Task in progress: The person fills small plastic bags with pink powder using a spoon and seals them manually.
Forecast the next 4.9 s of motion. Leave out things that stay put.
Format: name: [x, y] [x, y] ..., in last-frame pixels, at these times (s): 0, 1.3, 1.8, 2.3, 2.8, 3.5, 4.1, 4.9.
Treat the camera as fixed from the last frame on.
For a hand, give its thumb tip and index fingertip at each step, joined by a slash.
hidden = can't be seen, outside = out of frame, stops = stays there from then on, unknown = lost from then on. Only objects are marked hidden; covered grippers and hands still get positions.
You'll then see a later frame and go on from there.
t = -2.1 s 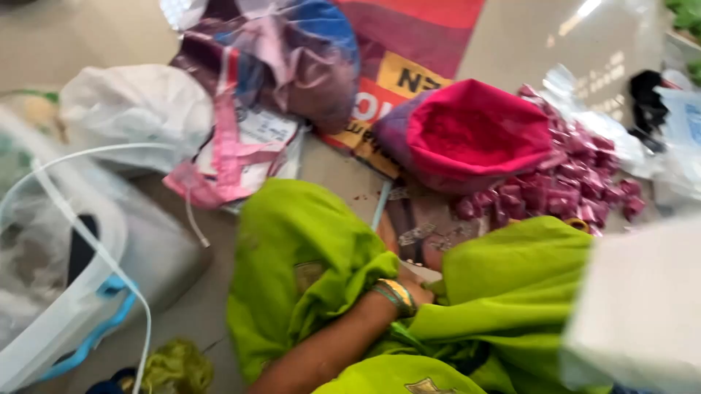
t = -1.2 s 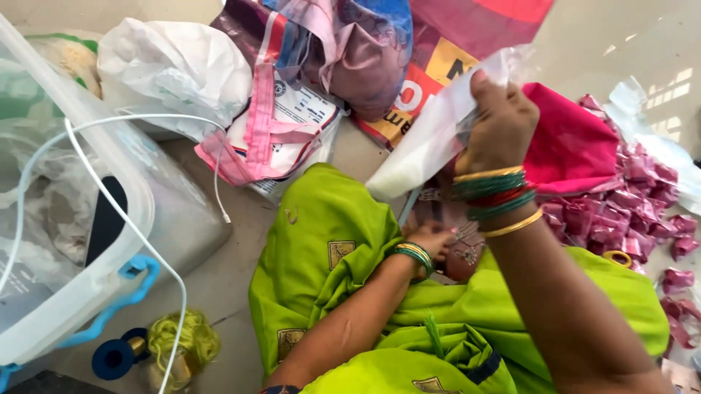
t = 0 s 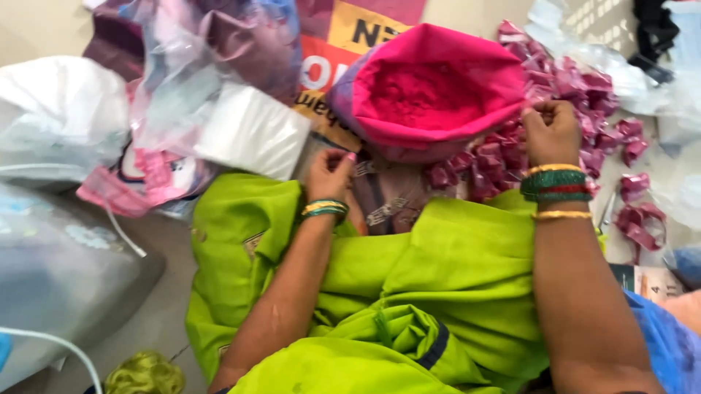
small clear plastic pouch: hidden hidden hidden hidden hidden hidden [403, 144] [389, 168]
left hand: [350, 153]/[345, 153] [254, 126]/[253, 110] [186, 79]/[186, 76] [178, 105]/[155, 84] [202, 107]/[179, 99] [157, 81]/[149, 82] [385, 172]/[379, 146] [381, 169]/[383, 174]
right hand: [526, 109]/[529, 110] [502, 114]/[537, 88] [496, 105]/[515, 84] [509, 101]/[520, 88] [502, 104]/[501, 100] [486, 110]/[483, 106] [426, 163]/[405, 146] [399, 166]/[400, 163]

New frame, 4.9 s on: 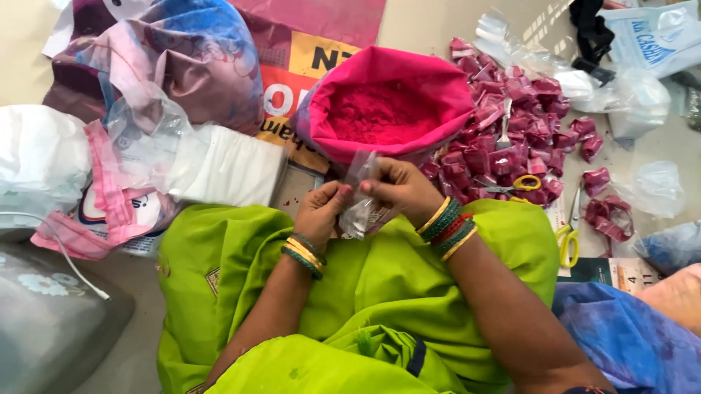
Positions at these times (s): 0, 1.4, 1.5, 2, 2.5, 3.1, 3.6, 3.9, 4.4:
small clear plastic pouch: [358, 192] [354, 194] [358, 200] [359, 215] [348, 210] [353, 226] [363, 219] [370, 216] [363, 200]
left hand: [351, 193]/[354, 197] [329, 182]/[331, 169] [353, 205]/[348, 178] [350, 226]/[351, 215] [336, 206]/[340, 201] [341, 213]/[348, 209] [362, 249]/[359, 170] [378, 239]/[377, 193] [370, 223]/[364, 182]
right hand: [367, 189]/[368, 186] [381, 195]/[378, 189] [374, 205]/[369, 200] [374, 220]/[365, 216] [355, 219]/[349, 199] [369, 241]/[375, 224] [374, 245]/[359, 229] [389, 249]/[363, 233] [529, 97]/[529, 94]

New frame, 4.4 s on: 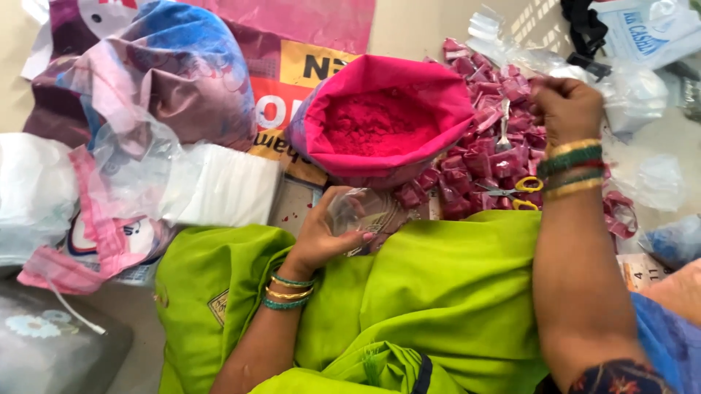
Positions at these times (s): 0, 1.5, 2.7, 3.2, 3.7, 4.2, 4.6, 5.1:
small clear plastic pouch: [360, 214] [353, 210] [354, 212] [355, 212] [355, 209] [364, 162] [364, 99] [372, 110]
metal spoon: [504, 126] [427, 86] [411, 100] [398, 113] [397, 111] [422, 101] [441, 95] [443, 89]
left hand: [369, 239]/[361, 195] [364, 236]/[355, 190] [366, 238]/[355, 189] [366, 238]/[357, 190] [365, 235]/[354, 189] [383, 191]/[362, 137] [376, 137]/[356, 95] [377, 146]/[364, 110]
right hand: [528, 98]/[528, 95] [420, 84]/[412, 87] [415, 90]/[411, 90] [409, 105]/[408, 100] [418, 97]/[415, 94] [444, 88]/[443, 85] [466, 82]/[461, 79] [469, 77]/[464, 75]

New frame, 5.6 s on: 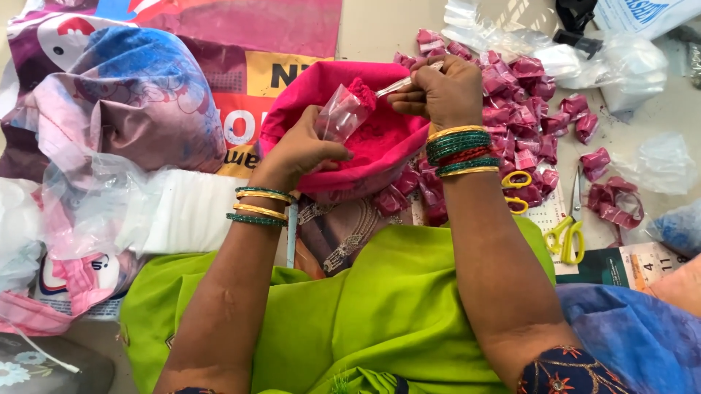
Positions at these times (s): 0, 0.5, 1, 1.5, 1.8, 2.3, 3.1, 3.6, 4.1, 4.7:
small clear plastic pouch: [341, 116] [318, 110] [275, 117] [280, 120] [284, 118] [294, 114] [303, 113] [301, 112] [270, 117] [279, 120]
metal spoon: [392, 88] [346, 79] [380, 100] [367, 114] [369, 108] [378, 94] [385, 88] [385, 88] [378, 102] [370, 116]
left hand: [347, 155]/[336, 118] [333, 148]/[323, 103] [299, 146]/[281, 101] [304, 148]/[283, 103] [306, 149]/[287, 105] [314, 148]/[297, 102] [320, 148]/[304, 100] [319, 148]/[302, 101] [280, 128]/[270, 88] [295, 146]/[276, 108]
right hand: [418, 71]/[415, 66] [375, 80]/[372, 78] [378, 91]/[379, 87] [382, 99]/[380, 96] [388, 93]/[385, 88] [404, 75]/[401, 73] [414, 67]/[408, 62] [412, 69]/[407, 63] [372, 88]/[370, 86] [382, 102]/[377, 101]

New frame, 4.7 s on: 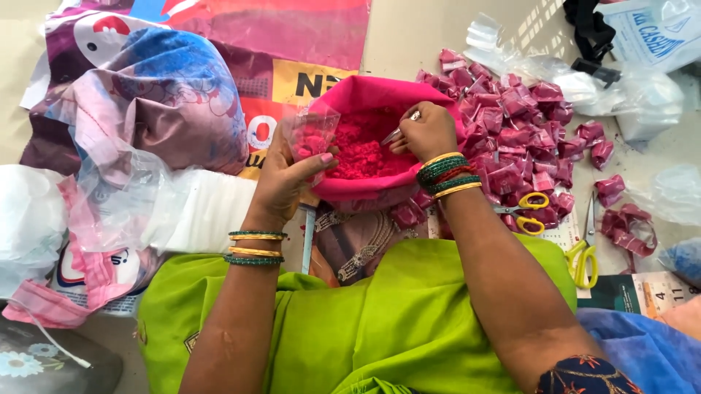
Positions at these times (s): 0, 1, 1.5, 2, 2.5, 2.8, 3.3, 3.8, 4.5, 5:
small clear plastic pouch: [313, 134] [326, 136] [315, 139] [313, 145] [315, 150] [315, 151] [339, 175] [354, 153] [353, 183] [340, 165]
metal spoon: [394, 135] [411, 107] [398, 123] [396, 122] [394, 121] [374, 158] hidden hidden hidden hidden
left hand: [327, 159]/[311, 122] [341, 167]/[327, 120] [330, 166]/[315, 123] [329, 173]/[314, 128] [330, 181]/[320, 135] [328, 181]/[321, 135] [342, 198]/[350, 150] [347, 191]/[345, 153] [367, 223]/[370, 171] [358, 195]/[344, 156]
right hand: [407, 122]/[403, 120] [440, 90]/[433, 88] [415, 109]/[409, 106] [411, 100]/[408, 93] [412, 102]/[411, 105] [379, 151]/[379, 146] [374, 169]/[357, 151] [383, 152]/[377, 142] [384, 169]/[372, 167] [361, 214]/[353, 191]

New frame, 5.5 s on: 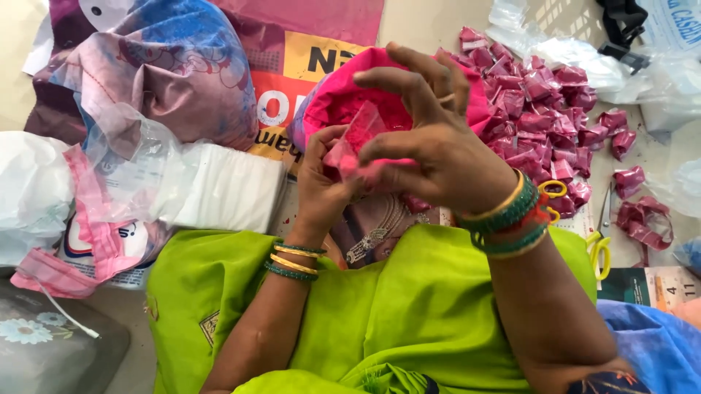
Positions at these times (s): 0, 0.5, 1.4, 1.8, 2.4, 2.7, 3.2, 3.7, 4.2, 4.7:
small clear plastic pouch: [356, 148] [366, 149] [332, 144] [331, 149] [326, 158] [330, 158] [333, 158] [334, 160] [330, 155] [327, 156]
metal spoon: hidden hidden hidden [424, 108] [410, 110] [412, 102] [411, 98] [393, 110] [350, 137] [414, 79]
left hand: [371, 165]/[347, 125] [389, 202]/[379, 140] [345, 161]/[322, 136] [340, 167]/[314, 141] [338, 176]/[313, 148] [338, 175]/[312, 150] stops
right hand: [367, 172]/[364, 165] [378, 190]/[362, 180] [404, 115]/[412, 112] [424, 95]/[431, 98] [427, 97]/[435, 98] [438, 87]/[438, 86] [443, 80]/[441, 81] [422, 89]/[422, 90] [365, 131]/[366, 129] [441, 68]/[445, 73]

